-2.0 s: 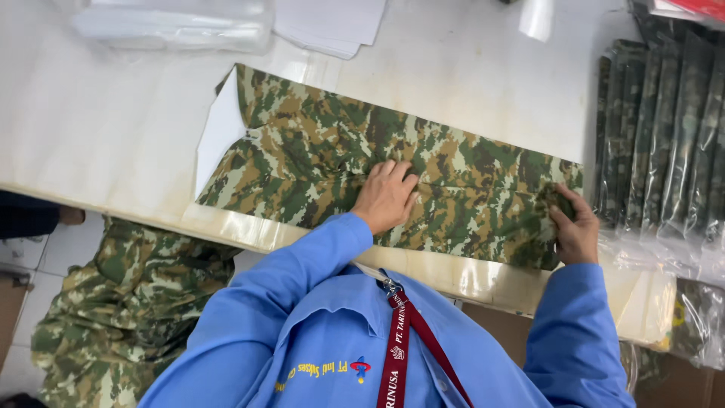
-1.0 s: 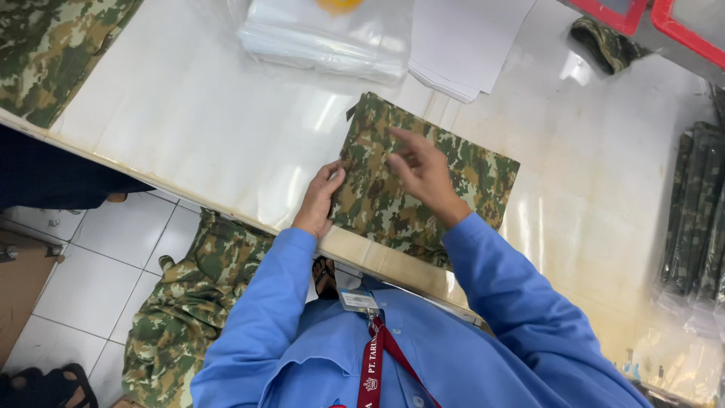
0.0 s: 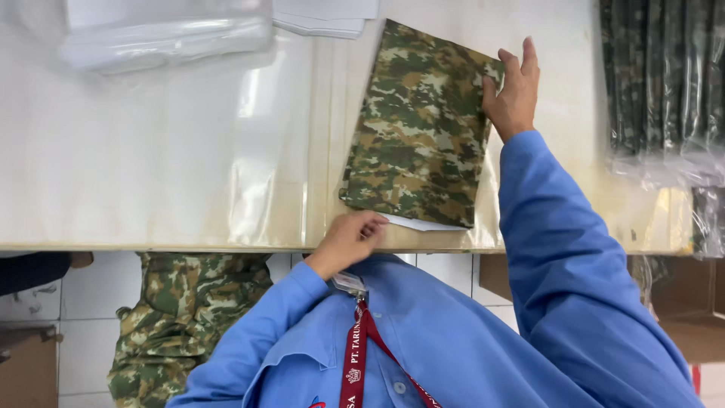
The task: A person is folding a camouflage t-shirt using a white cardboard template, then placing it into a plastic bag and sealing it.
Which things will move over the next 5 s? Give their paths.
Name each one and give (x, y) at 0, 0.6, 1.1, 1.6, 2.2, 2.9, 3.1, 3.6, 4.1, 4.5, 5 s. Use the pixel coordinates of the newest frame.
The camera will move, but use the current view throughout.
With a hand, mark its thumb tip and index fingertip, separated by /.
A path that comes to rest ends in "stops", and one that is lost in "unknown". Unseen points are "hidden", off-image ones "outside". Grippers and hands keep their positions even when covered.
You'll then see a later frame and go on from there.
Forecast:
camouflage t-shirt: (421, 127) (421, 124) (425, 124) (423, 126) (426, 155) (423, 153) (425, 153) (426, 161) (428, 144) stops
white cardboard template: (419, 223) (415, 220) (420, 222) (416, 223) (422, 251) hidden hidden hidden hidden hidden hidden
left hand: (382, 239)/(385, 229) (362, 194)/(349, 169) (365, 191)/(346, 166) (347, 193)/(349, 180) (378, 228)/(374, 222) (445, 249)/(467, 254) (433, 249)/(460, 240) (362, 211)/(373, 200) (128, 28)/(87, 14) (133, 32)/outside outside
right hand: (490, 90)/(499, 66) (467, 201)/(473, 201) (476, 204)/(484, 194) (471, 213)/(471, 209) (489, 207)/(489, 209) (493, 153)/(500, 145) (481, 173)/(489, 160) (429, 101)/(447, 67) (429, 95)/(446, 62) stops

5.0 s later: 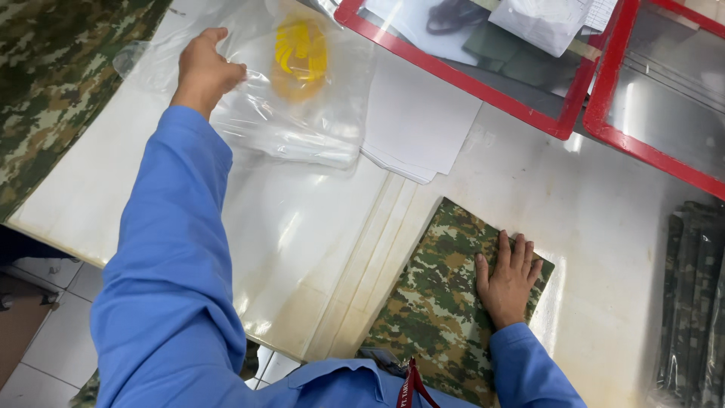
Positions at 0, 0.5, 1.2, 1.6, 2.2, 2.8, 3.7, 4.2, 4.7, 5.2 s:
clear plastic bag with yellow emblem: (289, 74) (253, 137) (284, 278) (287, 300) (304, 331) (316, 322) (489, 341) (482, 323) (575, 286) (580, 178)
left hand: (240, 80)/(224, 40) (213, 205)/(206, 180) (305, 355)/(290, 324) (335, 379)/(333, 340) (384, 343)/(373, 348) (397, 333)/(387, 337) outside/(430, 394) (400, 402)/(401, 332) (504, 331)/(522, 275) (475, 269)/(490, 220)
right hand: (480, 262)/(505, 239) (480, 266)/(505, 244) (408, 304)/(410, 301) (396, 325)/(399, 332) (390, 338)/(395, 367) (420, 354)/(423, 366) (441, 326)/(482, 311) (449, 390)/(474, 375) (515, 344)/(556, 335) (516, 237)/(552, 205)

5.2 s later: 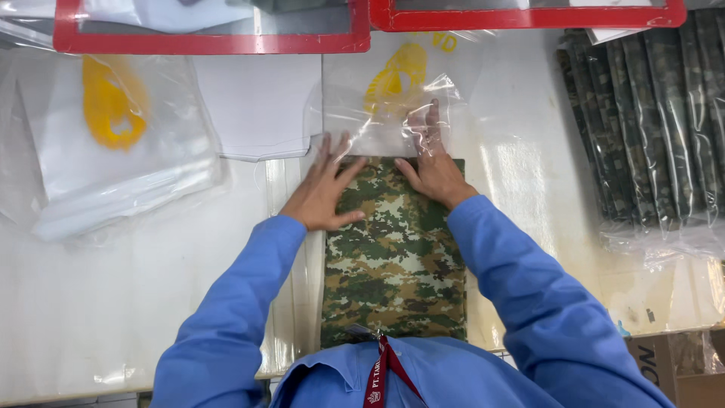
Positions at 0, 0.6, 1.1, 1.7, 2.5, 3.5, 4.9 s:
camouflage t-shirt: (394, 249) (394, 249) (394, 249) (399, 248) (394, 242) (407, 262) (414, 273)
clear plastic bag with yellow emblem: (394, 85) (392, 100) (394, 95) (402, 92) (406, 101) (430, 144) (413, 276)
left hand: (370, 219)/(364, 163) (326, 241)/(327, 228) (442, 184)/(455, 134) (463, 158)/(457, 163) (427, 202)/(446, 195) (356, 231)/(331, 187) (334, 394)/(343, 381)
right hand: (397, 165)/(411, 117) (410, 201)/(419, 160) (477, 186)/(489, 175) (464, 190)/(462, 176) (463, 202)/(461, 196) (462, 250)/(485, 236) (478, 396)/(483, 397)

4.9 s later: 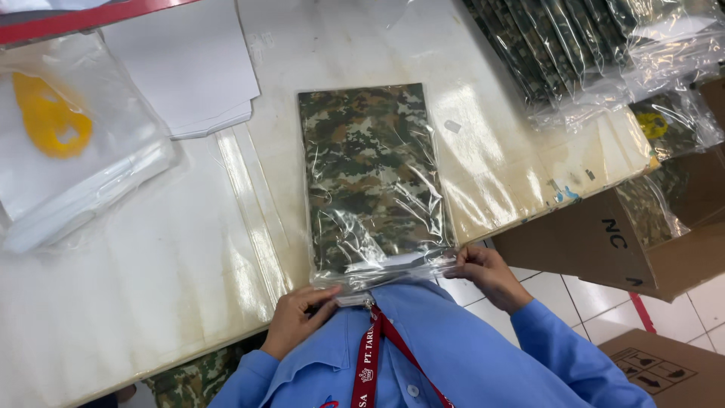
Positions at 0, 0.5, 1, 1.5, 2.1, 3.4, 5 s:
camouflage t-shirt: (372, 179) (374, 180) (374, 180) (375, 182) (528, 88) hidden hidden
white cardboard template: (385, 262) (391, 267) (391, 267) (398, 265) (586, 205) hidden hidden
clear plastic bag with yellow emblem: (374, 187) (376, 189) (376, 189) (376, 192) (538, 94) hidden hidden
small clear plastic scrap: (452, 126) (449, 123) (375, 69) hidden hidden hidden hidden
left hand: (331, 307)/(337, 294) (329, 279)/(310, 259) (331, 289)/(333, 266) (346, 282)/(342, 241) (517, 226)/(511, 167) (401, 244)/(357, 240) outside
right hand: (461, 276)/(464, 273) (451, 136)/(460, 127) (388, 80)/(399, 71) (463, 225)/(467, 224) (627, 159)/(621, 149) (610, 78)/(611, 71) outside

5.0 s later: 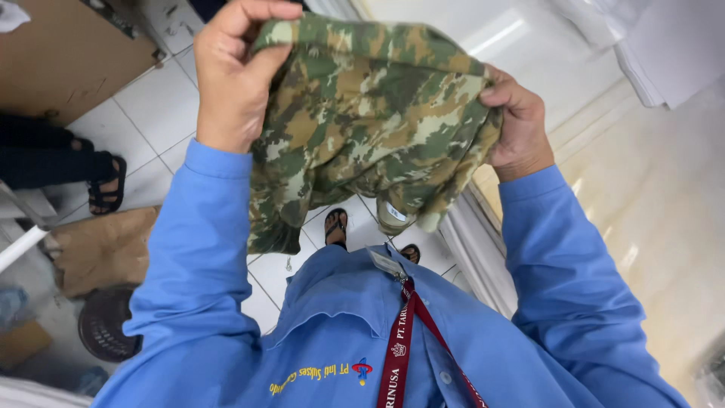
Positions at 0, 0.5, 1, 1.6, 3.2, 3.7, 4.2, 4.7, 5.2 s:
camouflage t-shirt: (362, 125) (652, 179) outside (679, 234) outside outside outside (635, 207) (602, 218)
right hand: (481, 107)/(451, 86) (621, 251)/(624, 209) outside (720, 295)/outside unknown

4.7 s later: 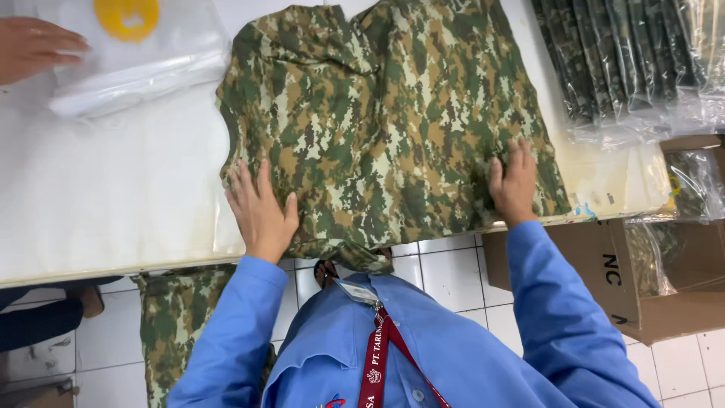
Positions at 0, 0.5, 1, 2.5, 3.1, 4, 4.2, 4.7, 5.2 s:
camouflage t-shirt: (385, 130) (396, 141) (385, 156) (404, 139) (400, 152) stops
white cardboard template: (289, 3) (289, 3) (289, 3) (289, 3) (289, 3) (266, 7) (267, 9) (273, 2) (338, 62)
left hand: (292, 201)/(264, 168) (291, 224)/(265, 197) (301, 79)/(293, 57) (268, 147)/(239, 127) (266, 147)/(244, 124) (301, 77)/(297, 59) (302, 78)/(297, 61) (312, 69)/(290, 50) (293, 123)/(296, 110)
right hand: (494, 169)/(506, 154) (524, 207)/(555, 199) (465, 56)/(475, 35) (467, 247)/(467, 249) (346, 11)/outside outside outside outside (465, 82)/(419, 81)

